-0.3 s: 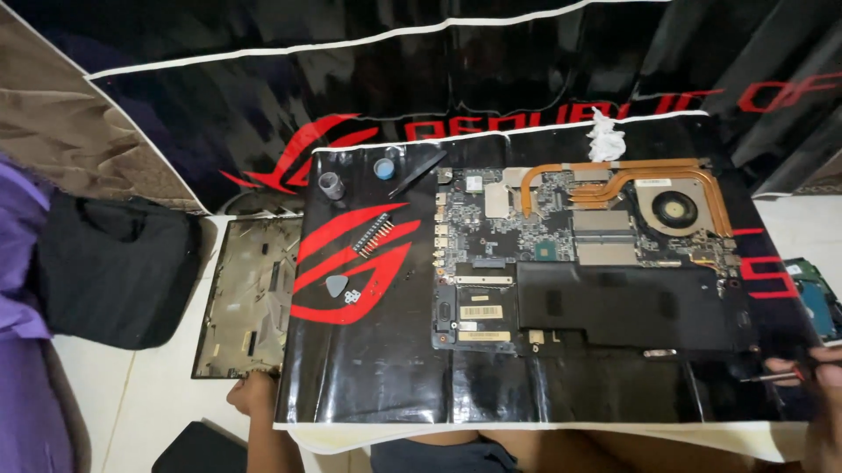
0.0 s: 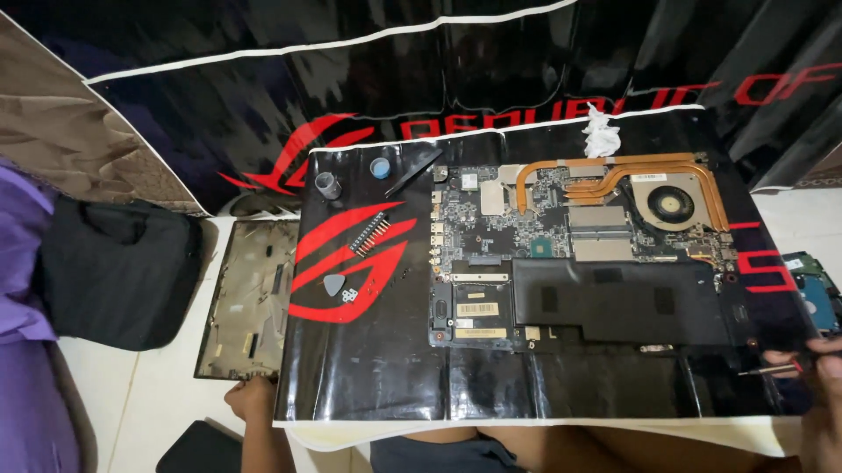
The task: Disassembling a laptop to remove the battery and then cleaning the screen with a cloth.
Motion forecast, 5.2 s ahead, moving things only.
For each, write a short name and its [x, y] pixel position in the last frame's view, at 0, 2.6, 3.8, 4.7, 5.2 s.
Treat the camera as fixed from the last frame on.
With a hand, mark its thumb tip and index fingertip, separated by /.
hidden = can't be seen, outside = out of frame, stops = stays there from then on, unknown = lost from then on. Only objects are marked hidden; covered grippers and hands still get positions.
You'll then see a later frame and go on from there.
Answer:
black and red precision screwdriver: [795, 367] outside [748, 354] [813, 351] [779, 338]
black laptop with bottom cover removed: [585, 256] [585, 256] [552, 250] [563, 258] [558, 253]
left hand: [254, 378]/[243, 387] [214, 390]/[218, 392] [504, 371]/[451, 311] [560, 347]/[568, 339] [581, 315]/[577, 333]
right hand: [835, 366]/[816, 348] outside [677, 359]/[747, 331] [697, 359]/[775, 334] [674, 356]/[741, 345]

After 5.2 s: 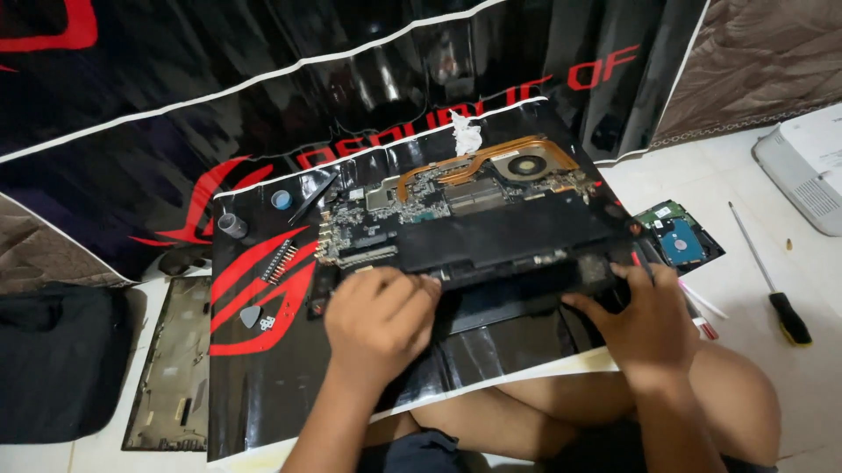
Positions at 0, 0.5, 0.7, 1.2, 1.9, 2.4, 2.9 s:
black and red precision screwdriver: [643, 260] [617, 281] [608, 278] [606, 280] [607, 278] stops
black laptop with bottom cover removed: [467, 236] [473, 230] [473, 231] [469, 218] [463, 201] [452, 179] [456, 169]
left hand: [427, 274]/[425, 290] [415, 239]/[413, 241] [417, 236]/[416, 239] [411, 214]/[406, 217] [395, 154]/[380, 144] [377, 77]/[360, 60] [376, 56]/[360, 32]
right hand: [569, 299]/[620, 275] [566, 297]/[621, 273] [567, 297]/[608, 252] [566, 298]/[603, 255] [565, 296]/[604, 253] [564, 291]/[602, 249] [566, 290]/[606, 246]

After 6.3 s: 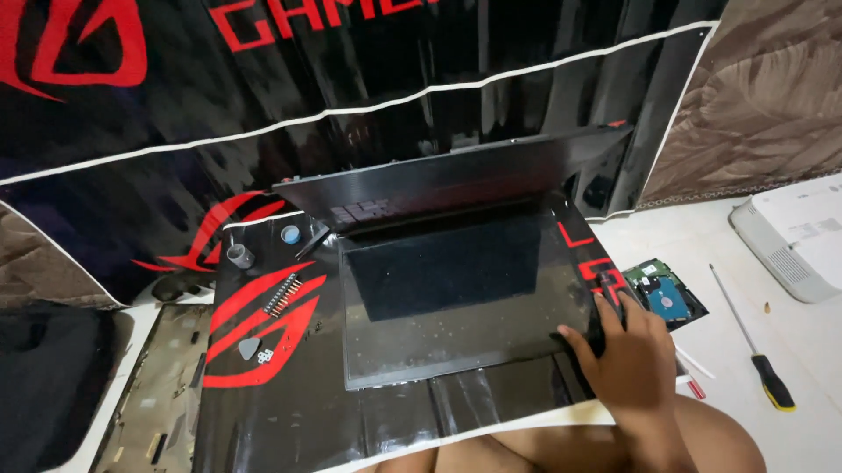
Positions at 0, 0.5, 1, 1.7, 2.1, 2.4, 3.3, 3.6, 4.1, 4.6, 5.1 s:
black and red precision screwdriver: [608, 300] [627, 314] [590, 309] stops
white cleaning wipe: hidden hidden [595, 344] [576, 320] [553, 371] [541, 371] [511, 363] [508, 351] [505, 341] [508, 360] [508, 356]
right hand: [563, 328]/[603, 299] [623, 351]/[637, 303] [675, 396]/[650, 391] [577, 349]/[571, 325] [580, 375]/[567, 357] [569, 371]/[554, 353] [519, 368]/[517, 341] [530, 341]/[527, 344] [509, 358]/[515, 345] [521, 363]/[514, 336] [517, 350]/[517, 343]

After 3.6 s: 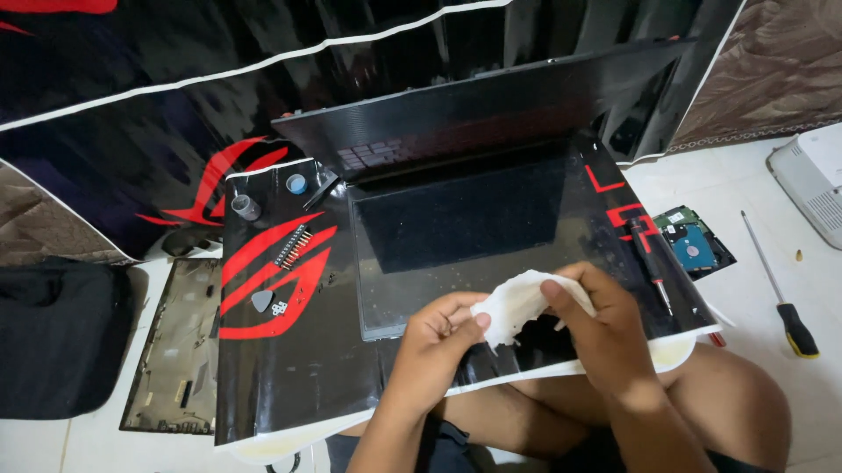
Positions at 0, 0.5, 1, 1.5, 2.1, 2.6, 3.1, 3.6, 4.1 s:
white cleaning wipe: [526, 301] [523, 290] [524, 309] [525, 306] [505, 344] [505, 378] [588, 229] [541, 198] [432, 240]
left hand: [483, 322]/[495, 303] [482, 322]/[468, 328] [451, 307]/[448, 319] [442, 318]/[439, 282] [486, 339]/[476, 334] [486, 393]/[475, 374] [439, 326]/[418, 294] [380, 252]/[369, 233] [358, 266]/[360, 239]
right hand: [552, 290]/[547, 294] [527, 307]/[534, 295] [538, 312]/[531, 285] [535, 299]/[535, 292] [517, 322]/[500, 321] [526, 391]/[509, 332] [606, 265]/[595, 234] [512, 250]/[526, 189] [420, 303]/[417, 251]

